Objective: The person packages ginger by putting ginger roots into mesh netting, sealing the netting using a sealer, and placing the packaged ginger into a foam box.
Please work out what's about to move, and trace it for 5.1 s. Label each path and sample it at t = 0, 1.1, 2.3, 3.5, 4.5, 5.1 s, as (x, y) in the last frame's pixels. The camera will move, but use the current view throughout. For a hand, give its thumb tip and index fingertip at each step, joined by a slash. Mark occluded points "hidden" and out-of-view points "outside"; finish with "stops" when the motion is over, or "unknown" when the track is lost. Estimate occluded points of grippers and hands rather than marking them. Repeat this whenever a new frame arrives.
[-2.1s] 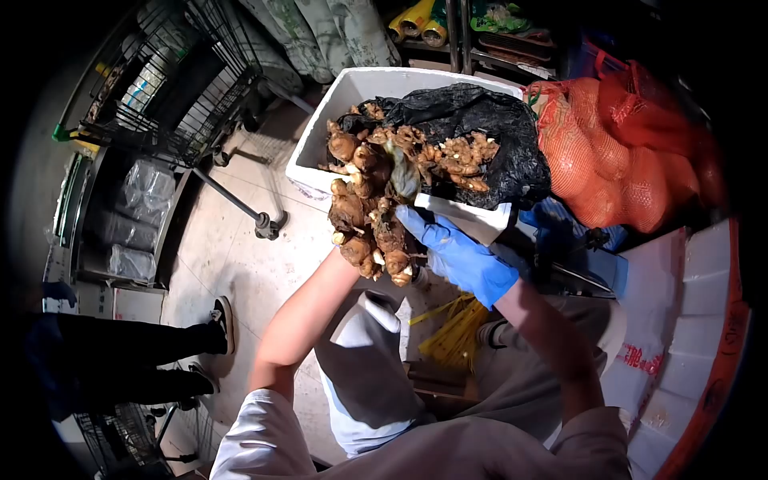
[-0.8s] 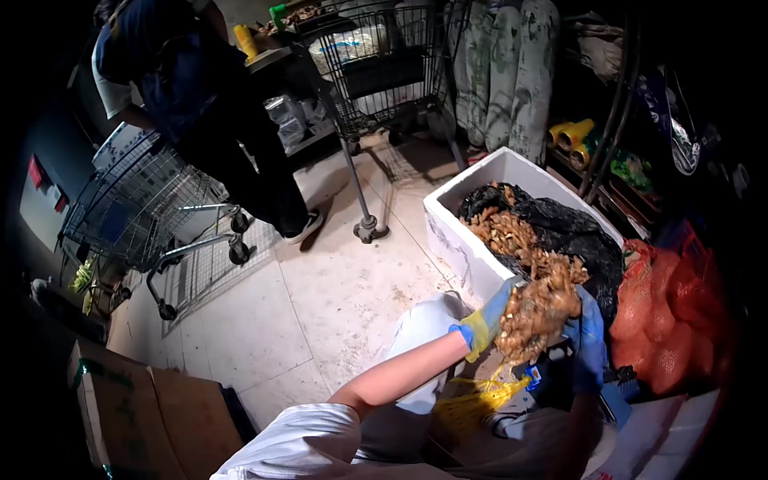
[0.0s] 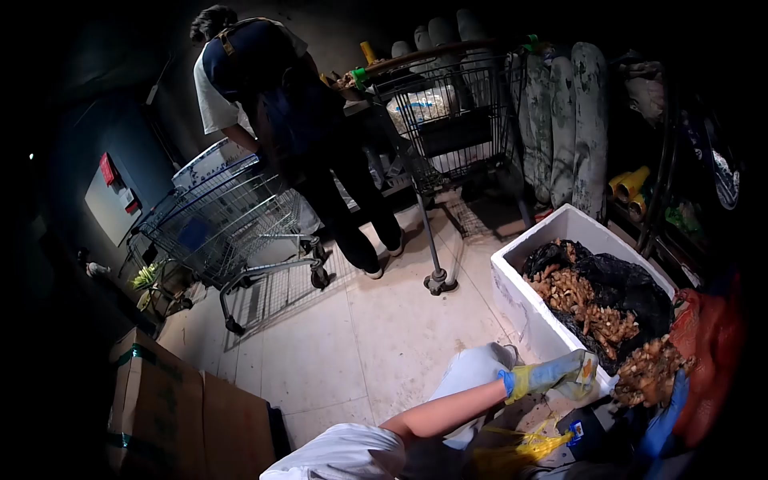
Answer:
large ginger root cluster: (648, 372) (593, 385) (566, 450) (613, 347) (595, 438) (579, 453)
yellow mesh bag: (554, 376) (535, 380) (528, 417) (563, 383) (556, 415) (560, 419)
left hand: (583, 358)/(601, 358) (568, 359)/(584, 363) (558, 415)/(580, 410) (576, 343)/(590, 339) (574, 425)/(597, 399) (554, 439)/(585, 411)
right hand: (657, 392)/(672, 372) (648, 382)/(640, 374) (577, 411)/(567, 402) (578, 404)/(569, 396) (622, 405)/(609, 399) (587, 374)/(586, 376)

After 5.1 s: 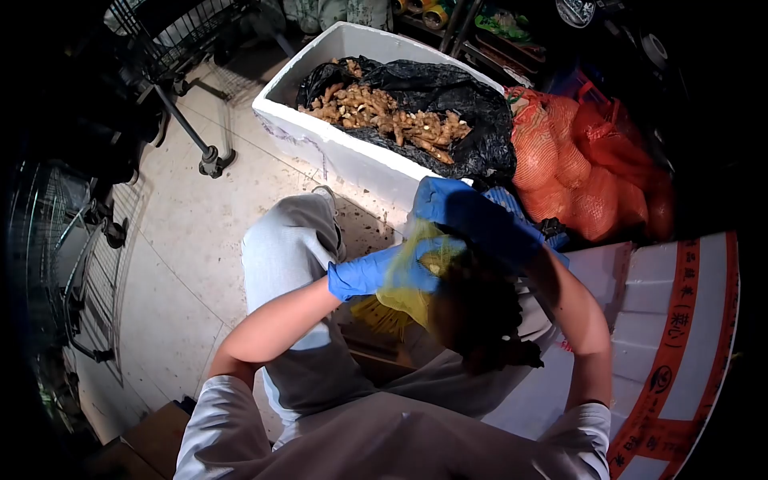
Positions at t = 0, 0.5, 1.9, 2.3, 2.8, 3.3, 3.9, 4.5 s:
large ginger root cluster: (474, 302) (478, 283) (416, 120) (411, 131) (456, 153) (456, 164) (449, 177) (457, 205)
yellow mesh bag: (420, 270) (428, 256) (406, 125) (411, 137) (456, 156) (471, 167) (460, 178) (492, 204)
left hand: (429, 298)/(450, 244) (441, 258)/(454, 223) (367, 145)/(375, 128) (363, 144)/(376, 133) (383, 155)/(413, 150) (356, 156)/(398, 149) (361, 161)/(401, 150) (377, 174)/(414, 164)
right hand: (429, 200)/(428, 202) (473, 215)/(465, 217) (403, 197)/(433, 192) (446, 219)/(453, 200) (544, 215)/(540, 203) (703, 211)/(693, 192) (546, 166)/(536, 144) (688, 221)/(636, 143)

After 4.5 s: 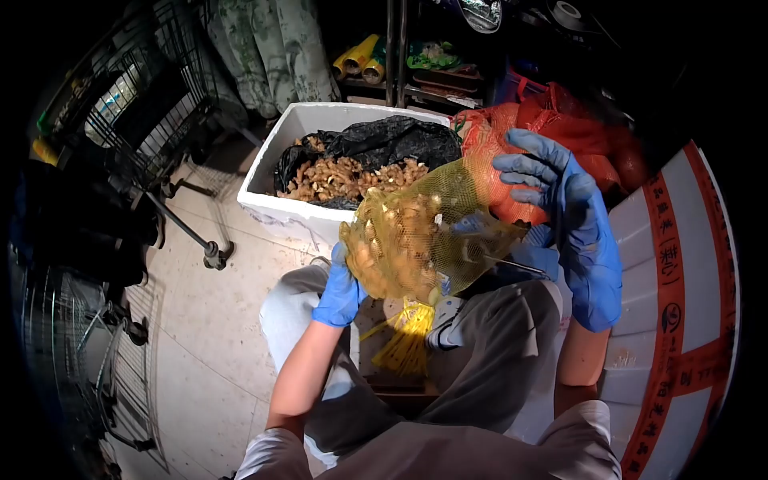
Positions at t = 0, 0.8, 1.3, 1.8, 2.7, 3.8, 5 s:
large ginger root cluster: (394, 244) (420, 197) (392, 235) (416, 303) (445, 320) hidden hidden
yellow mesh bag: (420, 234) (429, 175) (403, 219) (421, 290) (443, 313) (476, 249) (475, 247)
metal sealer lever with black knob: (514, 264) (514, 264) (514, 264) (514, 264) (514, 264) (510, 265) (454, 288)
left hand: (341, 238)/(371, 220) (342, 226)/(358, 222) (355, 219)/(362, 205) (459, 267)/(467, 239) (434, 293)/(440, 277) (478, 239)/(477, 239) (476, 242)/(480, 241)
right hand: (561, 175)/(512, 135) (491, 88)/(486, 89) (479, 127)/(480, 134) (439, 215)/(447, 223) (445, 335)/(455, 322) (499, 267)/(506, 252) (402, 262)/(404, 262)

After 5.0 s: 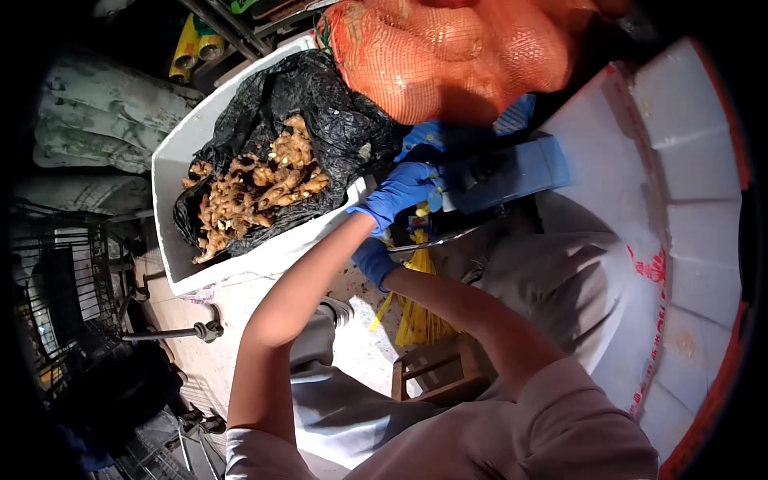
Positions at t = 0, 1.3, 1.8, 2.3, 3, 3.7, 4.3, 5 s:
yellow mesh bag: hidden hidden hidden hidden hidden hidden (348, 335) (282, 329)
metal sealer lever with black knob: (438, 240) hidden (489, 229) stops

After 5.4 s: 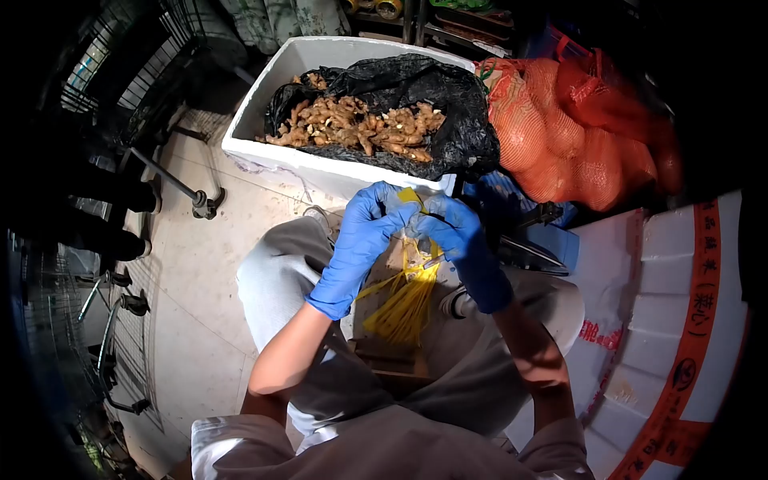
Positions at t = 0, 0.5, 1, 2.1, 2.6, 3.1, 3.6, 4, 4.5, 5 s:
yellow mesh bag: (410, 210) (452, 217) (438, 225) (420, 214) stops
left hand: (407, 208)/(407, 197) (447, 236)/(449, 228) (431, 227)/(439, 217) (370, 190)/(380, 186) (381, 194)/(383, 199) (407, 217)/(405, 209) (402, 209)/(399, 199) (408, 208)/(410, 206) (408, 210)/(418, 195) (401, 206)/(413, 204)
right hand: (426, 224)/(421, 218) (460, 187)/(448, 192) (435, 197)/(429, 196) (451, 201)/(439, 194) (453, 212)/(431, 201) (443, 220)/(427, 207) (449, 211)/(436, 205) (454, 214)/(448, 205) (450, 215)/(448, 198) (450, 210)/(441, 195)

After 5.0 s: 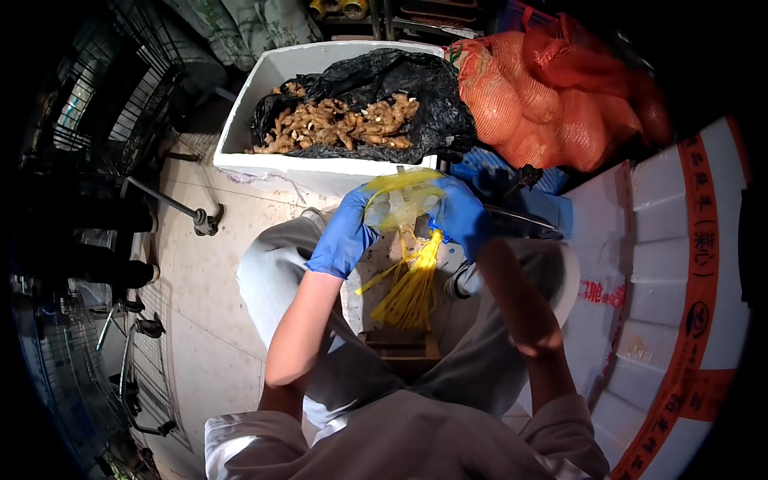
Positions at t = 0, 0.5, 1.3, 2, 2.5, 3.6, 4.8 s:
yellow mesh bag: (402, 198) (399, 194) (396, 200) (427, 197) (391, 225) (248, 199) (220, 215)
knobbly ginger root cluster: (383, 121) (383, 121) (383, 121) (383, 121) (383, 121) (366, 112) (359, 107)
left hand: (378, 188)/(389, 185) (377, 185)/(383, 177) (373, 186)/(378, 176) (407, 211)/(427, 190) (437, 231)/(438, 201) (237, 156)/(239, 150) (216, 176)/(223, 167)
right hand: (427, 186)/(417, 173) (417, 186)/(404, 176) (404, 191)/(395, 178) (446, 174)/(434, 162) (397, 242)/(378, 241) (355, 129)/(353, 119) (369, 87)/(364, 82)

